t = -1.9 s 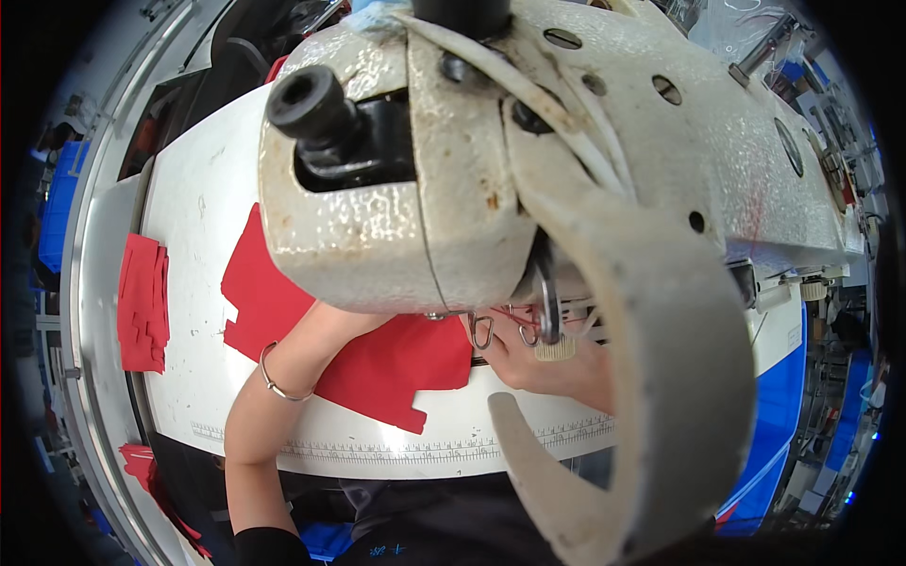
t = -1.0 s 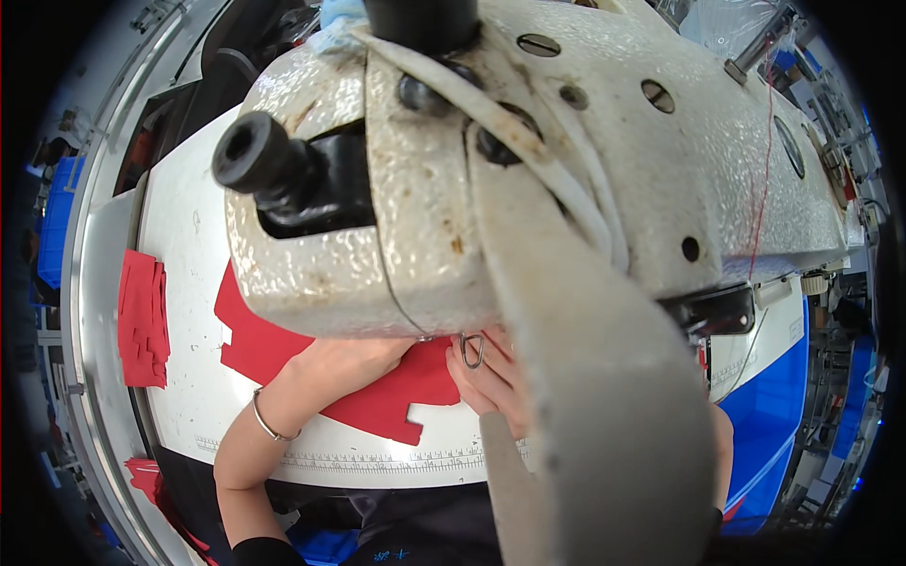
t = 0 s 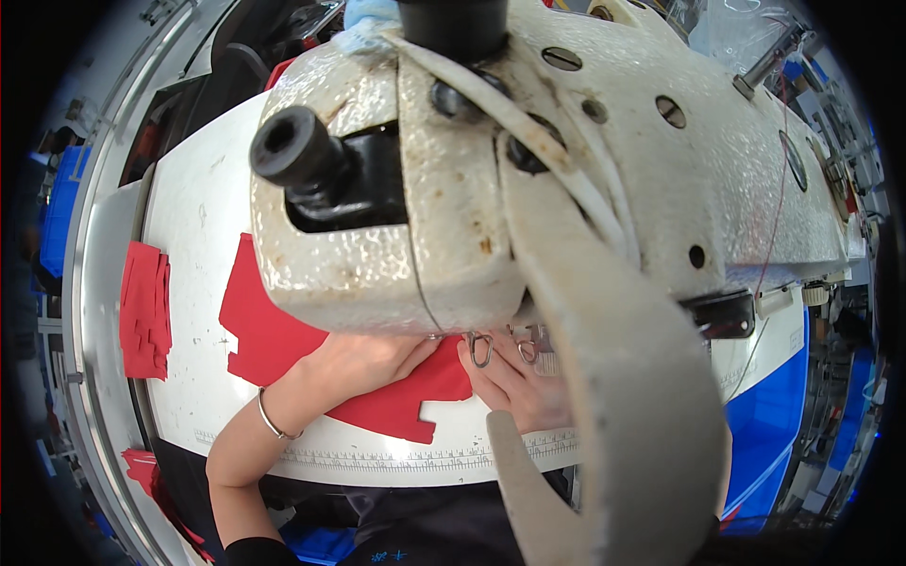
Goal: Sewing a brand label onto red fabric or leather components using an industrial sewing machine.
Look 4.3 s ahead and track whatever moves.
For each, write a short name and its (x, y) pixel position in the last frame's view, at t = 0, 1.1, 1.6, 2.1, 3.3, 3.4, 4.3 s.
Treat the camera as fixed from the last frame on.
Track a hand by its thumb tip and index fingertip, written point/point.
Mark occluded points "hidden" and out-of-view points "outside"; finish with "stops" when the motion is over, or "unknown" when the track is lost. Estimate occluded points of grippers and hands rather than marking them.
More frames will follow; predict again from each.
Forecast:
red fabric panel with white strip: (340, 333) (332, 312) (334, 311) (330, 314) (336, 314) (336, 313) (339, 325)
left hand: (429, 345)/(438, 322) (430, 306)/(436, 297) (449, 373)/(451, 342) (443, 366)/(447, 351) (442, 364)/(445, 349) (433, 350)/(440, 334) (431, 412)/(450, 389)
right hand: (488, 376)/(478, 353) (498, 329)/(467, 319) (504, 356)/(484, 339) (504, 357)/(482, 340) (506, 358)/(487, 341) (503, 358)/(483, 341) (665, 299)/(661, 272)

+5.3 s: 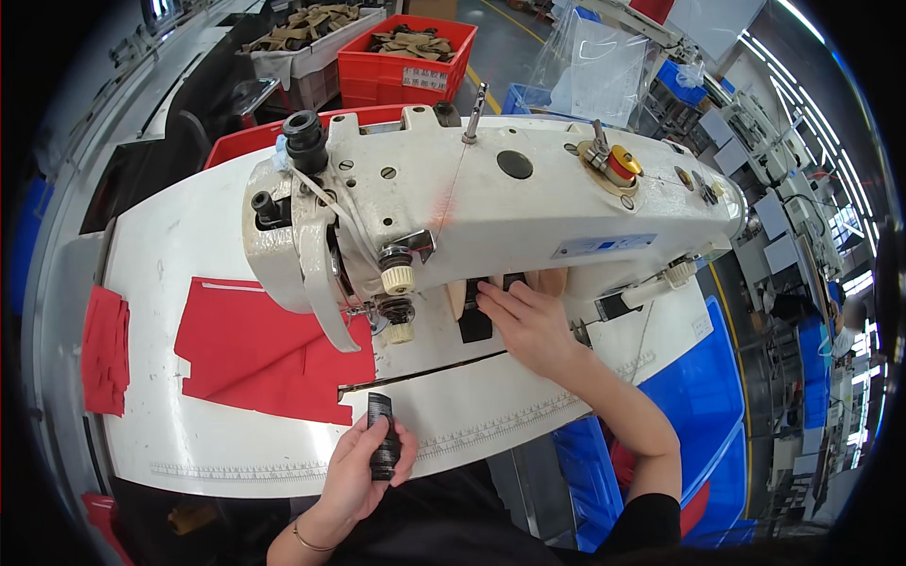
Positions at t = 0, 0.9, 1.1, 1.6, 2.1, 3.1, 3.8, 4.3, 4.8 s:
red fabric panel with white strip: (272, 350) (272, 350) (272, 350) (272, 350) (272, 350) (272, 350) (272, 350) (254, 342) (253, 362)
black brand label: (382, 436) (370, 462) (370, 470) (374, 460) (373, 462) (361, 469) (347, 348) (338, 349) hidden
left hand: (380, 417)/(401, 426) (364, 462)/(385, 469) (368, 469)/(385, 474) (373, 469)/(385, 467) (371, 471)/(386, 466) (360, 470)/(373, 481) (312, 343)/(329, 325) (314, 337)/(328, 319) (325, 359)/(335, 347)
right hand: (496, 319)/(487, 300) (395, 477)/(362, 434) (392, 486)/(347, 436) (389, 496)/(372, 426) (397, 488)/(351, 436) (422, 477)/(402, 468) (402, 358)/(370, 348) (401, 373)/(387, 364) (381, 385)/(365, 371)

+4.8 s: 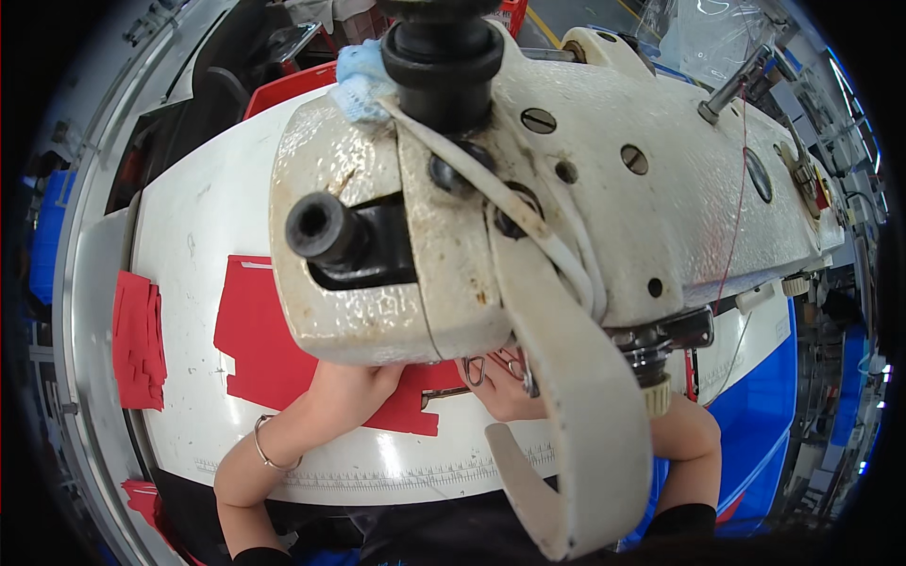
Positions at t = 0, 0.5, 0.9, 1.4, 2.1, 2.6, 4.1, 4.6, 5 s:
left hand: (400, 354)/(412, 339) (411, 363)/(423, 349) (408, 365)/(418, 353) (409, 366)/(419, 352) (413, 368)/(420, 350) (412, 368)/(419, 348) (413, 384)/(437, 355) (418, 375)/(436, 350) (421, 374)/(437, 351)
right hand: (466, 383)/(449, 367) (467, 371)/(458, 365) (475, 377)/(477, 372) (473, 378)/(474, 371) (490, 388)/(481, 379) (491, 388)/(490, 385) (488, 384)/(483, 370) (487, 358)/(479, 342) (510, 385)/(522, 383)

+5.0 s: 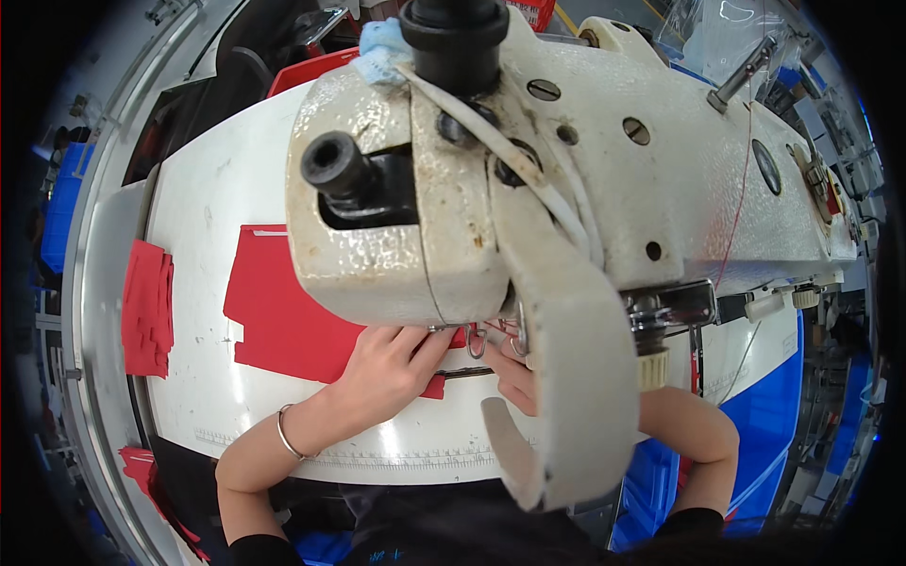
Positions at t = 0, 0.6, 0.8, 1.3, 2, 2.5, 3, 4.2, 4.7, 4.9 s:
red fabric panel with white strip: (326, 323) (329, 332) (328, 333) (326, 312) (315, 275) (341, 311) (385, 421) (396, 411) stops
left hand: (429, 357)/(447, 335) (430, 374)/(452, 345) (429, 375)/(453, 345) (405, 364)/(441, 338) (411, 316)/(436, 299) (341, 312)/(315, 264) (443, 343)/(440, 311) (453, 342)/(437, 296) (449, 340)/(442, 305) (437, 358)/(448, 332)
right hand: (516, 375)/(528, 374) (520, 379)/(528, 379) (515, 377)/(525, 379) (506, 365)/(492, 343) (514, 356)/(531, 355) (471, 463)/(421, 456) (458, 480)/(427, 449) (500, 390)/(470, 366) (491, 394)/(467, 366) (493, 394)/(470, 366)

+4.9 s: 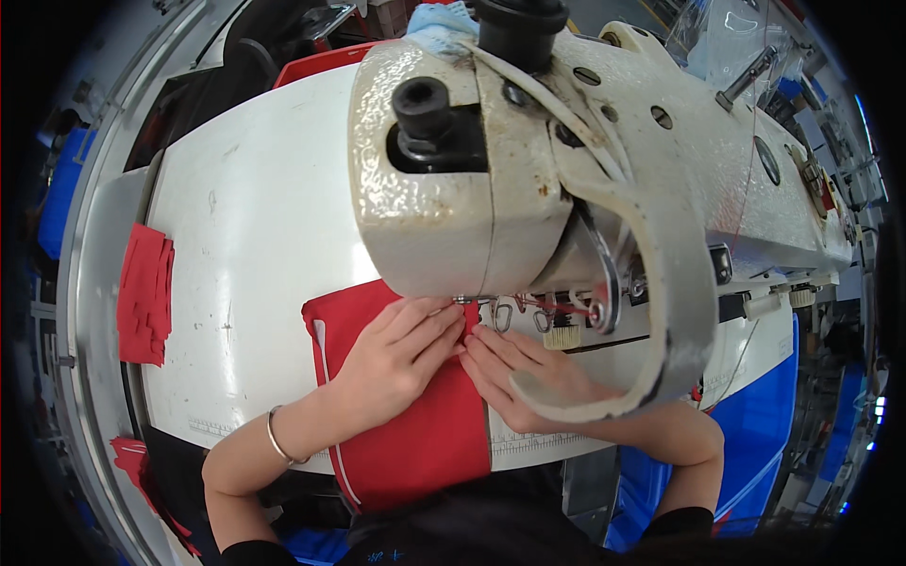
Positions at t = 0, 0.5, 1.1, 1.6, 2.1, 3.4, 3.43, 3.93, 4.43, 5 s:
red fabric panel with white strip: (405, 396) (405, 389) (403, 387) (400, 380) (400, 401) (403, 380) (403, 379) (401, 370) (401, 354) (339, 274)
left hand: (444, 348)/(456, 321) (437, 327)/(446, 314) (434, 321)/(442, 306) (441, 509)/(454, 498) (421, 523)/(436, 515) (379, 431)/(376, 388) (381, 430)/(377, 388) (463, 427)/(470, 361) (434, 438)/(465, 401) (420, 378)/(454, 350)
right hand: (499, 385)/(477, 356) (501, 372)/(485, 356) (499, 368)/(477, 345) (490, 485)/(468, 475) (489, 501)/(455, 499) (490, 507)/(485, 492) (491, 507)/(485, 492) (509, 502)/(499, 488) (513, 448)/(492, 431) (514, 357)/(481, 338)

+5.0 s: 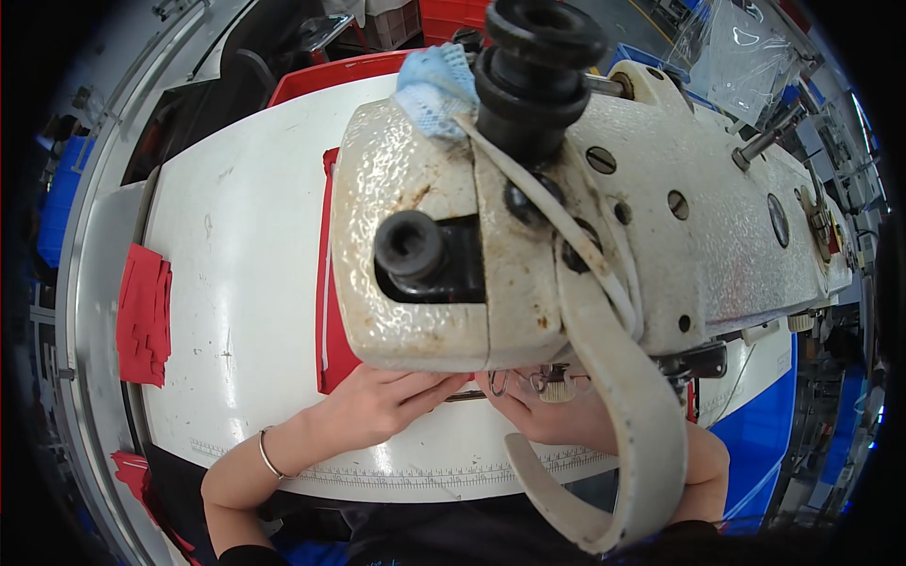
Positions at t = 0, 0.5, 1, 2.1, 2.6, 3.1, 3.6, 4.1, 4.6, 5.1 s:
red fabric panel with white strip: (337, 304) (325, 244) (342, 229) (346, 383) (340, 387) (346, 386) (343, 381) (343, 362) (340, 356) (344, 341)
left hand: (419, 407)/(453, 381) (410, 332)/(436, 315) (397, 305)/(429, 283) (444, 361)/(439, 335) (447, 358)/(438, 327) (448, 361)/(445, 327) (438, 367)/(445, 343) (434, 360)/(450, 351) (434, 352)/(447, 343) (427, 357)/(434, 342)
right hand: (512, 387)/(479, 369) (517, 400)/(509, 348) (518, 384)/(526, 382) (489, 403)/(464, 381) (490, 411)/(471, 390) (498, 416)/(467, 390) (503, 413)/(468, 385) (497, 389)/(463, 356) (489, 386)/(460, 359) (494, 399)/(476, 380)

